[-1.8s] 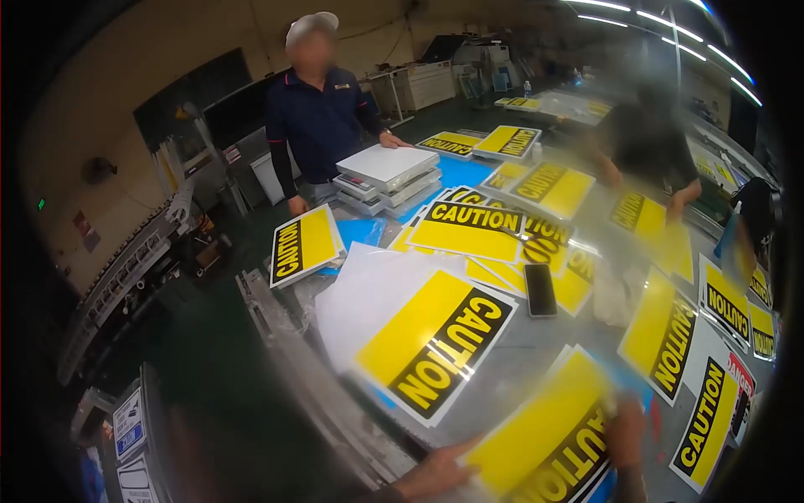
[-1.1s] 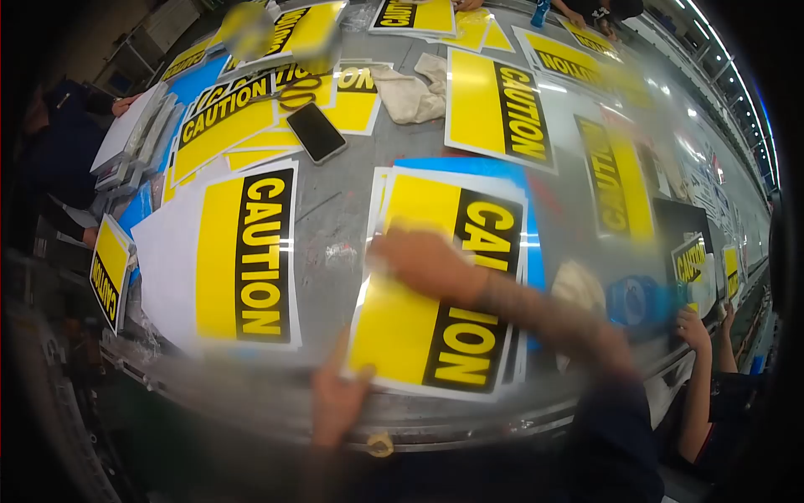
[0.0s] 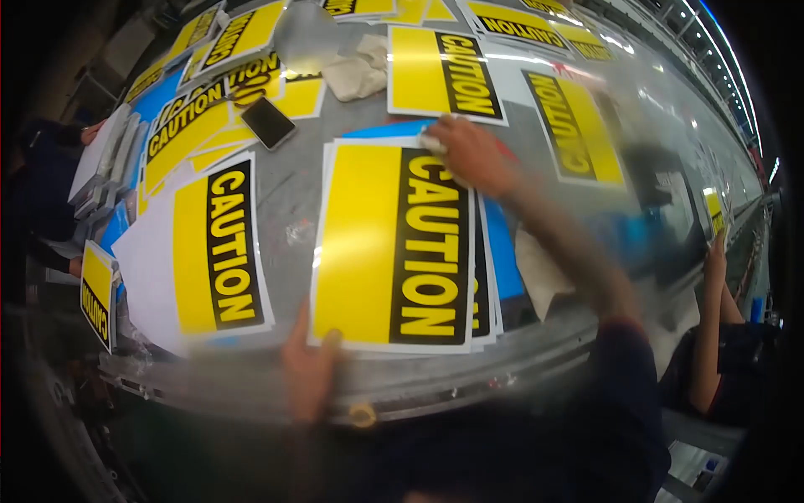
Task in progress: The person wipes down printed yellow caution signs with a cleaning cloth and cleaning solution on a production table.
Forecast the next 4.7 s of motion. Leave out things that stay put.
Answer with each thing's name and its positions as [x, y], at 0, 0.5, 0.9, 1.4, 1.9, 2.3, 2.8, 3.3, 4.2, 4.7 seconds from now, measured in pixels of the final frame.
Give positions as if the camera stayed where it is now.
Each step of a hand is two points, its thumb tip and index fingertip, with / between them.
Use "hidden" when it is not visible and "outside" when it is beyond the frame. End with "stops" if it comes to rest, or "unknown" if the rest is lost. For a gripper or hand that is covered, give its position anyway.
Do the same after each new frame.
white cleaning cloth: [435, 141] [439, 156] [388, 225] [338, 302] [388, 288] [476, 114] [511, 166] [428, 274] [467, 245] [341, 276]
yellow caution sign: [393, 244] [380, 238] [382, 240] [395, 240] [394, 237] [365, 231] [219, 252] stops
left hand: [339, 332]/[314, 298] [338, 329]/[309, 298] [336, 330]/[310, 297] [337, 340]/[326, 303] [342, 337]/[325, 299] [316, 346]/[293, 306] [180, 334]/[168, 312] [359, 346]/[318, 301] [351, 348]/[290, 294] [342, 344]/[343, 314]
right hand: [437, 148]/[429, 133] [445, 169]/[429, 149] [394, 234]/[378, 211] [344, 312]/[324, 297] [399, 299]/[382, 286] [470, 121]/[465, 107] [511, 170]/[504, 155] [442, 281]/[417, 263] [461, 248]/[461, 231] [357, 277]/[338, 269]

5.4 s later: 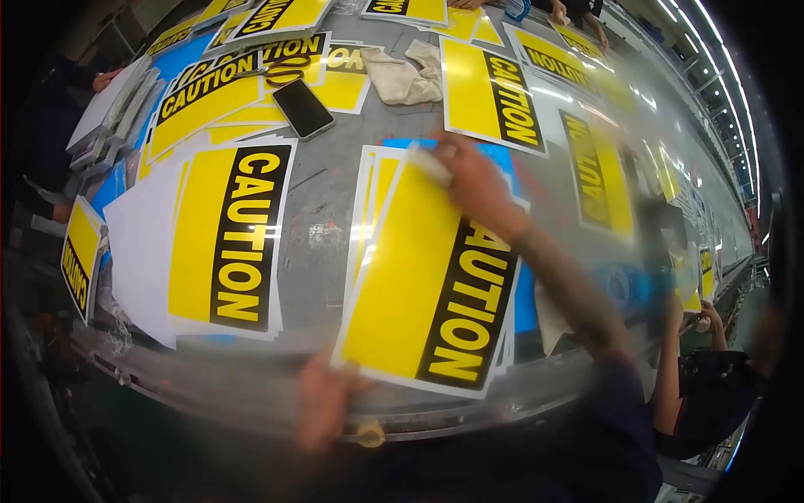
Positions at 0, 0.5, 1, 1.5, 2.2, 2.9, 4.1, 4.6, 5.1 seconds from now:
white cleaning cloth: [431, 165] [414, 280] [428, 341] [479, 280] [480, 165] [404, 164] [372, 356] [414, 193] [447, 198]
yellow caution sign: [431, 274] [421, 262] [419, 263] [415, 261] [420, 261] [415, 264] [412, 261] stops
left hand: [357, 359]/[356, 339] [350, 358]/[346, 342] [359, 356]/[348, 336] [356, 357]/[344, 336] [353, 364]/[343, 343] [358, 362]/[355, 339] [343, 360]/[347, 334] [326, 345]/[347, 321] [380, 353]/[371, 337]
right hand: [442, 171]/[422, 152] [430, 285]/[410, 266] [458, 316]/[447, 302] [493, 292]/[483, 271] [477, 183]/[474, 158] [418, 173]/[395, 153] [383, 364]/[345, 358] [419, 197]/[410, 178] [437, 242]/[426, 216]

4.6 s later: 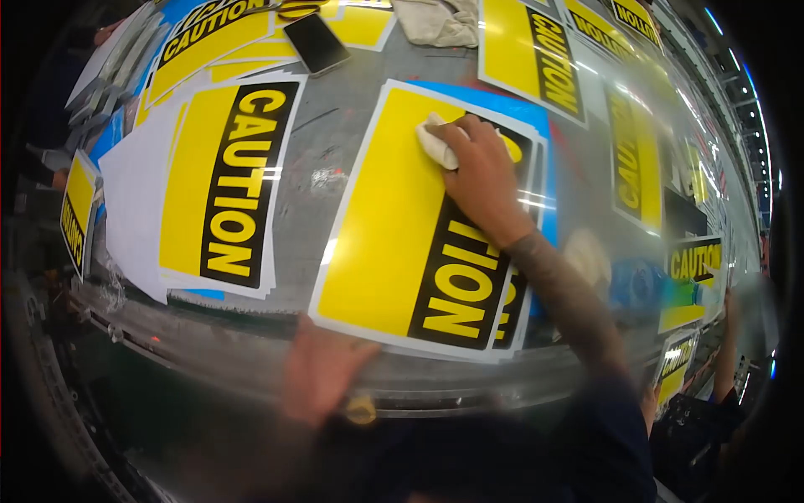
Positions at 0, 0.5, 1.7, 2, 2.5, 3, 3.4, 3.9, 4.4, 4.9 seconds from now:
white cleaning cloth: [437, 143] [475, 154] [424, 405] [551, 332] [572, 318] [526, 275] [530, 271] [461, 360] [409, 316] [429, 94]
yellow caution sign: [423, 220] [422, 219] [417, 213] [243, 187] [220, 177] stops
left hand: [319, 314]/[346, 285] [380, 323]/[373, 301] [379, 318]/[374, 290] [200, 301]/[204, 270] [173, 295]/[171, 328] [371, 346]/[345, 273] [371, 356]/[388, 312] [367, 348]/[380, 322] [356, 347]/[362, 328] [370, 347]/[356, 315]
right hand: [443, 149]/[434, 126] [458, 202]/[448, 171] [445, 415]/[407, 400] [530, 338]/[539, 324] [560, 319]/[567, 303] [517, 281]/[519, 261] [519, 277]/[522, 257] [477, 360]/[460, 353] [418, 256]/[400, 237] [429, 114]/[423, 95]

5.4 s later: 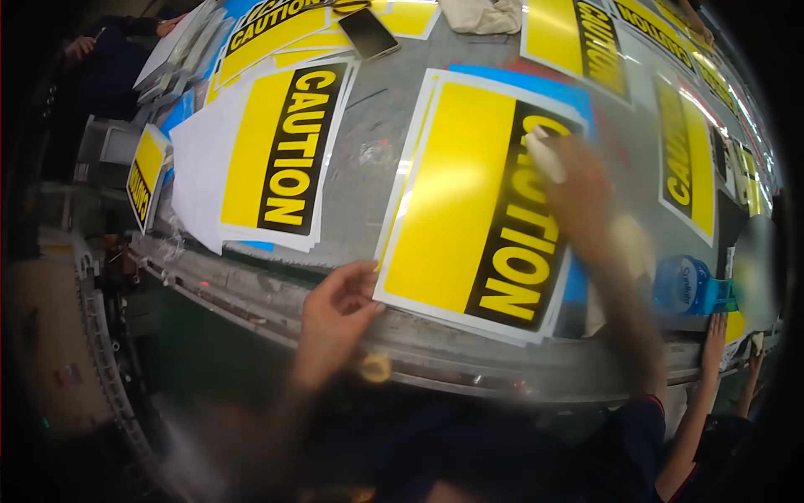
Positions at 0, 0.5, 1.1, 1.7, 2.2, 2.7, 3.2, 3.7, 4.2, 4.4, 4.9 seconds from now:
white cleaning cloth: [544, 156] [555, 151] [572, 135] [556, 143] [550, 143] [536, 163] [587, 103] [512, 63] [478, 109] [606, 89] [637, 158]
yellow caution sign: [477, 205] [468, 198] [487, 189] [517, 176] [472, 195] [486, 197] [486, 192] [478, 200] [482, 202] [470, 185] [271, 149]
left hand: [382, 309]/[374, 265] [363, 277]/[382, 250] [378, 266]/[370, 209] [392, 238]/[394, 155] [353, 243]/[348, 217] [397, 273]/[406, 246] [407, 268]/[407, 261] [407, 273]/[409, 252] [409, 280]/[413, 251] [371, 288]/[374, 250] [216, 219]/[222, 216]
right hand: [551, 170]/[545, 146] [550, 158]/[553, 138] [567, 150]/[566, 132] [544, 145]/[546, 108] [542, 148]/[543, 123] [527, 173]/[531, 147] [584, 113]/[592, 97] [516, 74]/[511, 59] [487, 116]/[477, 97] [598, 67]/[604, 61] [633, 156]/[637, 147]

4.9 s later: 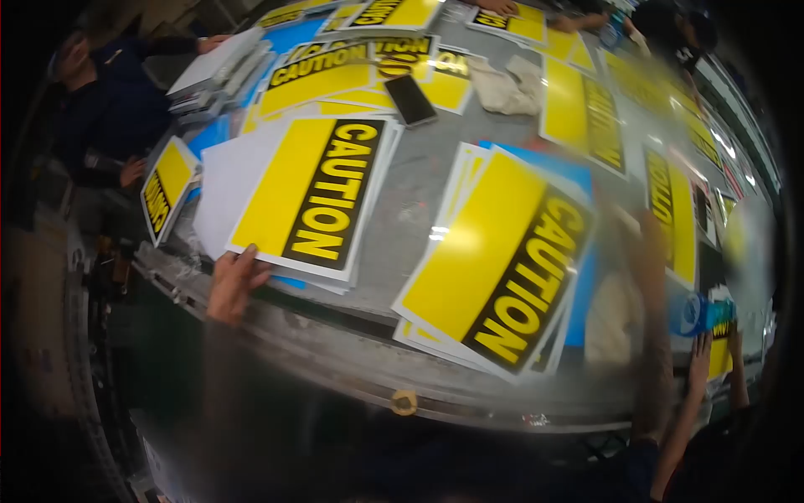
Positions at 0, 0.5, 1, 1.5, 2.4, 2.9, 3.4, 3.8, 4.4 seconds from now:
white cleaning cloth: [627, 224] [526, 280] [461, 324] [554, 219] [560, 256] [465, 299] [423, 299] [448, 233] [487, 220]
yellow caution sign: [312, 192] [330, 199] stops
yellow caution sign: [495, 262] [496, 261] [504, 252] [500, 251] [502, 255] [498, 252] [500, 239] [495, 251] [491, 257]
left hand: [251, 248]/[255, 246] [410, 311]/[401, 282] [431, 315]/[430, 308] [430, 317]/[426, 312] [430, 319]/[424, 314] [429, 311]/[435, 301] [430, 320]/[428, 300] [428, 324]/[430, 309] [414, 335]/[417, 323]
right hand: [624, 222]/[628, 215] [530, 289]/[527, 268] [468, 328]/[457, 308] [557, 232]/[558, 213] [564, 260]/[564, 249] [473, 320]/[445, 296] [439, 314]/[406, 291] [462, 248]/[440, 224] [526, 187]/[520, 163]

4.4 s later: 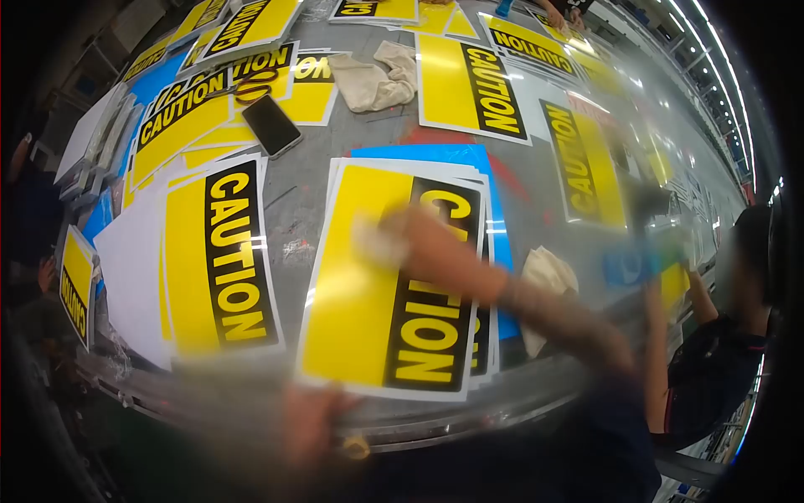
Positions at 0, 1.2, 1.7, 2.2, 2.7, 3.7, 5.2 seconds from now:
white cleaning cloth: [377, 240] [385, 341] [413, 344] [443, 192] [475, 325] [426, 304] [426, 202]
yellow caution sign: [392, 280] [384, 272] [387, 279] [379, 273] [210, 264] [229, 269] [229, 269]
left hand: [339, 385]/[338, 368] [338, 374]/[340, 359] [340, 374]/[336, 358] [342, 374]/[341, 354] [182, 366]/[180, 350] [370, 393]/[328, 348] [339, 378]/[314, 338]
right hand: [413, 191]/[399, 167] [392, 352]/[367, 346] [433, 353]/[404, 347] [447, 203]/[443, 184] [479, 335]/[481, 318] [441, 310]/[422, 294] [437, 221]/[427, 192]

